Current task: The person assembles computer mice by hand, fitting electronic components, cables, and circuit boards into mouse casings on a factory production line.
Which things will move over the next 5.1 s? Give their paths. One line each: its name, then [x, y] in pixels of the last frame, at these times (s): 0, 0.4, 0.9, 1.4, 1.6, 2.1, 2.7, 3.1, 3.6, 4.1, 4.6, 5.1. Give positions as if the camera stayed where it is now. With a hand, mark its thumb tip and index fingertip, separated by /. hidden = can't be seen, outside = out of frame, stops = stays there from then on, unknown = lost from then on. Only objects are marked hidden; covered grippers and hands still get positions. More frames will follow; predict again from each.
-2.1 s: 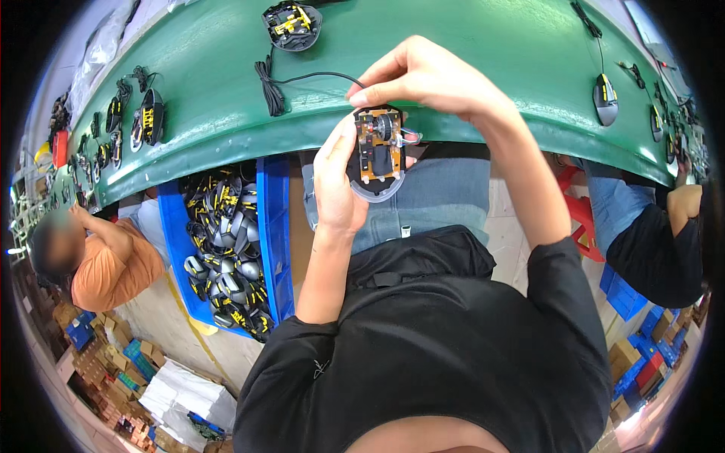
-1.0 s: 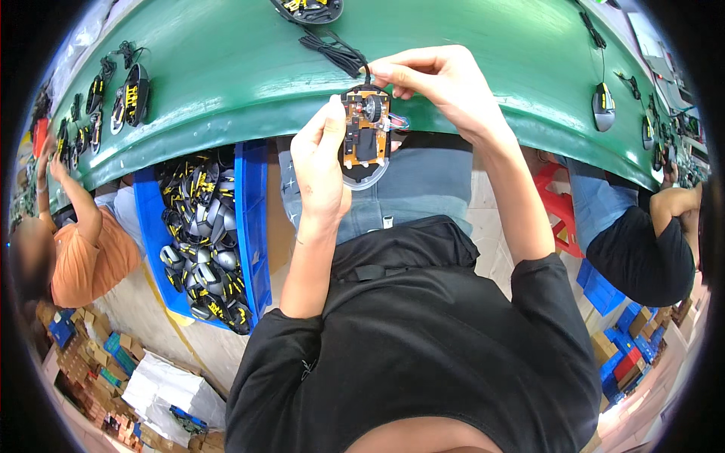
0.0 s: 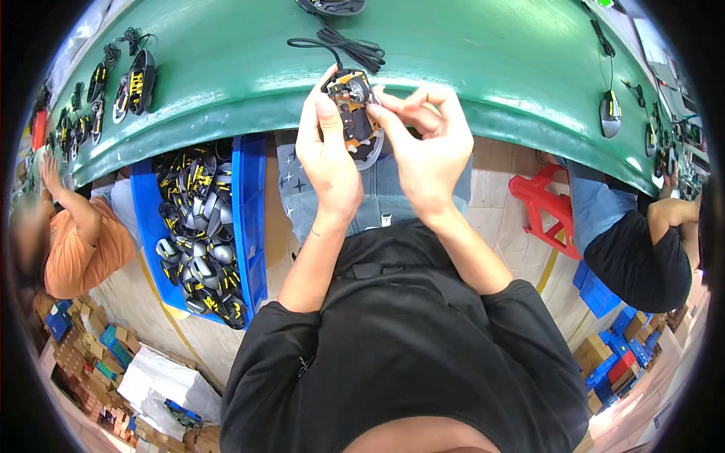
wired mouse base with circuit board: [355, 116] [344, 115] [307, 118] [343, 107] [358, 101] [364, 91] [388, 104] [386, 109] [391, 106] [396, 120] [406, 75] [626, 111]
black and yellow mouse top shell: [332, 5] [332, 5] outside [438, 28] [435, 25] [373, 81] [387, 97] [385, 118] [392, 113] [396, 124] [409, 66] [627, 108]
left hand: [324, 97]/[334, 73] [353, 102]/[335, 75] [306, 98]/[292, 79] [349, 88]/[337, 63] [365, 86]/[345, 54] [321, 80]/[355, 51] [396, 107]/[378, 62] [408, 121]/[393, 86] [393, 107]/[385, 88] [399, 122]/[394, 99] [409, 108]/[377, 52] [310, 77]/[306, 59]
right hand: [379, 103]/[404, 100] [378, 140]/[364, 114] [370, 12]/outside [450, 49]/[476, 28] [412, 38]/[425, 3] [358, 97]/[364, 53] [401, 115]/[403, 63] [406, 132]/[401, 79] [409, 115]/[415, 80] [396, 152]/[412, 99] [425, 114]/[437, 76] [634, 129]/[624, 117]

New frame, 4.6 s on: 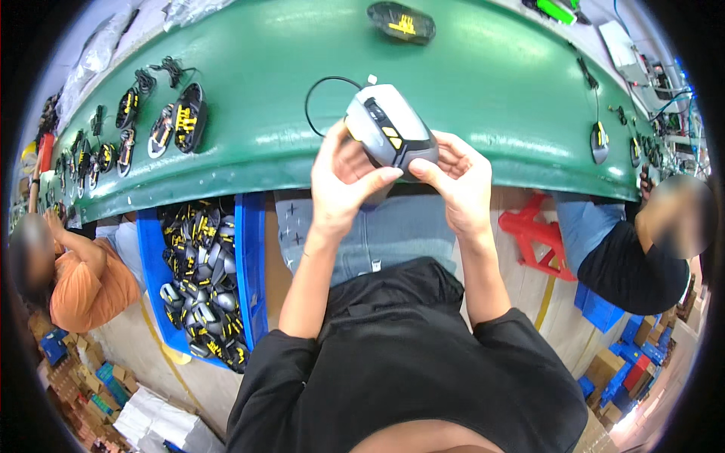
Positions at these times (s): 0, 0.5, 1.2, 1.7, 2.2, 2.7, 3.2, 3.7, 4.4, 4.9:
wired mouse base with circuit board: [389, 136] [598, 131] [578, 137] stops
black and yellow mouse top shell: [390, 128] [598, 127] [578, 136] stops
wired mouse base with circuit board: [161, 131] [161, 131] [161, 131] [161, 131] [173, 126] [162, 109] [311, 45] [360, 58] [341, 50] [314, 58]
black and yellow mouse top shell: [401, 23] [401, 23] [401, 23] [413, 18] [419, 20] [418, 21] [430, 36] [455, 68] stops
black and yellow mouse top shell: [189, 118] [189, 118] [189, 118] [203, 121] [214, 115] stops
left hand: [392, 167]/[362, 117] [306, 141]/[302, 125] [207, 132]/[171, 131] [237, 135]/[200, 129] [195, 131]/[159, 116] [179, 97]/[180, 90] [288, 27]/[311, 16] [332, 23]/[376, 29] [322, 21]/[354, 16] [306, 31]/[327, 19]
right hand: [406, 172]/[415, 135] [608, 146]/[598, 137] [417, 38]/outside [418, 33]/[443, 12] [421, 31]/[454, 8] [406, 30]/[449, 8] [420, 34]/[464, 22] [456, 46]/[472, 34] [370, 35]/[384, 21] [345, 66]/[341, 58]

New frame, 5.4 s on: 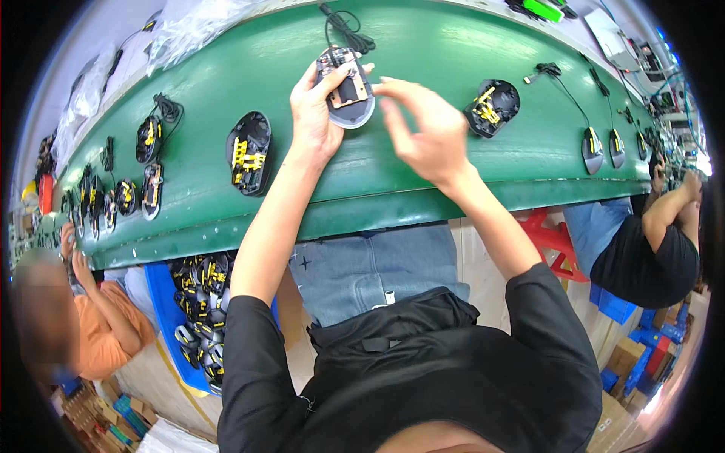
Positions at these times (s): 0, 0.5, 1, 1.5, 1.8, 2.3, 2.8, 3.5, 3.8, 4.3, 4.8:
wired mouse base with circuit board: [346, 87] [355, 99] [359, 105] [333, 111] [318, 104] [327, 98] [333, 110] [526, 136] [518, 142] stops
black and yellow mouse top shell: [492, 108] [461, 94] [437, 112] [356, 98] [340, 96] [339, 102] [344, 102] [526, 133] [519, 139] stops
wired mouse base with circuit board: [152, 190] [152, 190] [152, 190] [152, 190] [152, 190] [152, 190] [152, 190] [152, 190] [164, 172] [183, 198] [254, 185]
black and yellow mouse top shell: [249, 153] [249, 153] [249, 153] [249, 153] [249, 153] [249, 153] [249, 153] [249, 153] [250, 162] [344, 108] [371, 97]
left hand: [344, 67]/[346, 54] [359, 81]/[364, 60] [367, 89]/[372, 72] [317, 64]/[367, 62] [316, 68]/[355, 62] [333, 92]/[339, 75] [319, 83]/[334, 85] [213, 165]/[214, 156] [172, 175]/[150, 161] [188, 180]/[169, 177] [250, 168]/[243, 147]
right hand: [398, 103]/[396, 88] [467, 103]/[482, 76] [456, 109]/[471, 85] [345, 95]/[359, 60] [325, 110]/[342, 59] [358, 111]/[366, 82] [373, 76]/[384, 94] [540, 101]/[553, 83] [284, 161]/[241, 128] [345, 88]/[367, 68] [352, 99]/[369, 79]

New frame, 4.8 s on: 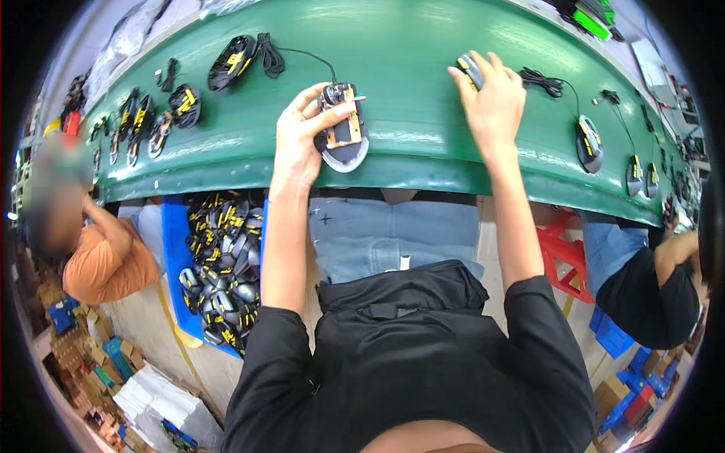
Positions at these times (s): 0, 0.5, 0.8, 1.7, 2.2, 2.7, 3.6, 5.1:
wired mouse base with circuit board: [341, 127] [376, 142] [370, 139] [369, 142] [364, 137] [362, 133] [381, 141] [394, 148]
black and yellow mouse top shell: [473, 74] [479, 88] [479, 88] [479, 88] [486, 84] [376, 127] [379, 150] [394, 155]
left hand: [342, 108]/[333, 89] [363, 113]/[387, 91] [335, 105]/[378, 101] [362, 113]/[373, 110] [375, 116]/[374, 104] [345, 116]/[368, 100] [390, 152]/[378, 123] [374, 148]/[379, 126]
right hand: [450, 71]/[465, 58] [403, 113]/[406, 101] [396, 131]/[396, 123] [392, 160]/[393, 150] [478, 89]/[490, 66] [378, 137]/[384, 98] [406, 165]/[410, 126] [405, 182]/[419, 137]

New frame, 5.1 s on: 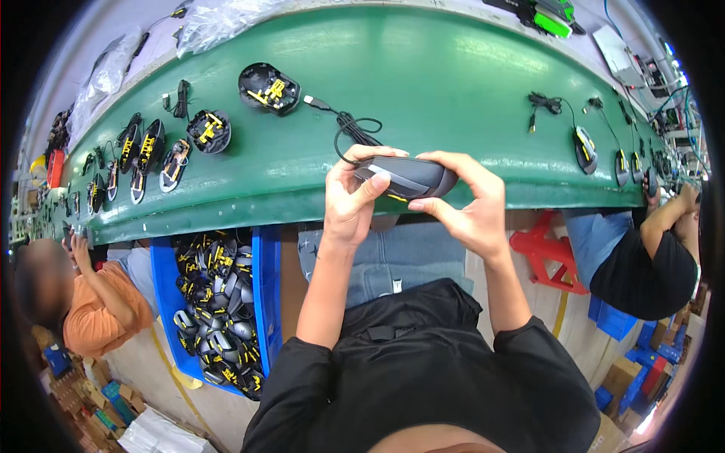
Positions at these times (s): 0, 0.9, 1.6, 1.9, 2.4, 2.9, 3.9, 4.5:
wired mouse base with circuit board: [404, 173] [529, 136] stops
black and yellow mouse top shell: [406, 180] [530, 133] stops
wired mouse base with circuit board: [174, 165] [174, 165] [181, 161] [176, 154] [265, 95] [328, 185] [307, 194] [295, 194]
black and yellow mouse top shell: [268, 88] [268, 88] [267, 87] [362, 80] [426, 119] [383, 123] [391, 138] [391, 138]
left hand: [386, 174]/[386, 153] [382, 182]/[372, 160] [199, 160]/[173, 145] [195, 139]/[190, 133] [266, 52]/[299, 49] [314, 159]/[341, 136] [298, 167]/[326, 143] [298, 171]/[321, 145]
right hand: [415, 206]/[426, 161] [539, 125]/[540, 128] [282, 100]/[283, 60] [360, 96]/[394, 53] [427, 136]/[457, 88] [390, 149]/[405, 129] [365, 172]/[360, 157] [347, 178]/[352, 175]

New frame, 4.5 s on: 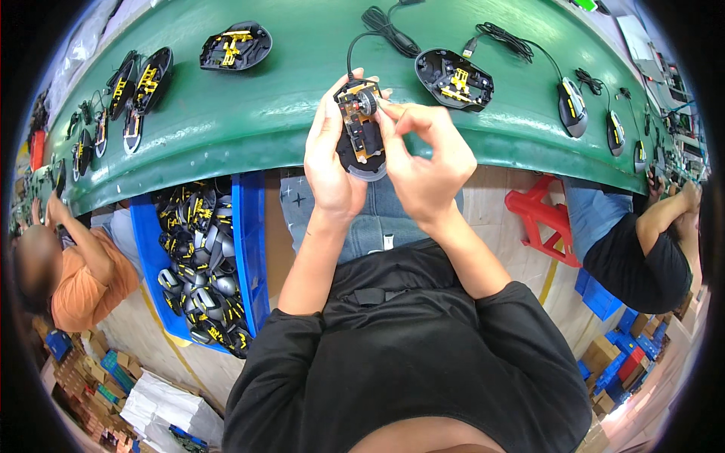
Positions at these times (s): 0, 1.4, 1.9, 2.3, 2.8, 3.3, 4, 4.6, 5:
wired mouse base with circuit board: [362, 129] [352, 129] [344, 120] [340, 125] [346, 137] [342, 137] [385, 119] [365, 121] [361, 124]
black and yellow mouse top shell: [454, 80] [459, 102] [359, 110] [355, 116] [355, 144] [351, 145] [396, 112] [373, 113] [368, 117]
left hand: [327, 103]/[354, 75] [358, 108]/[349, 81] [320, 102]/[348, 78] [369, 108]/[360, 78] [366, 146]/[355, 112] [356, 135]/[356, 114] [418, 154]/[377, 89] [390, 140]/[363, 94] [353, 113]/[365, 95]
right hand: [390, 116]/[397, 114] [445, 114]/[485, 81] [349, 122]/[359, 84] [353, 148]/[371, 86] [374, 151]/[377, 108] [372, 134]/[377, 114] [445, 84]/[408, 77] [426, 89]/[387, 88] [410, 84]/[393, 86]

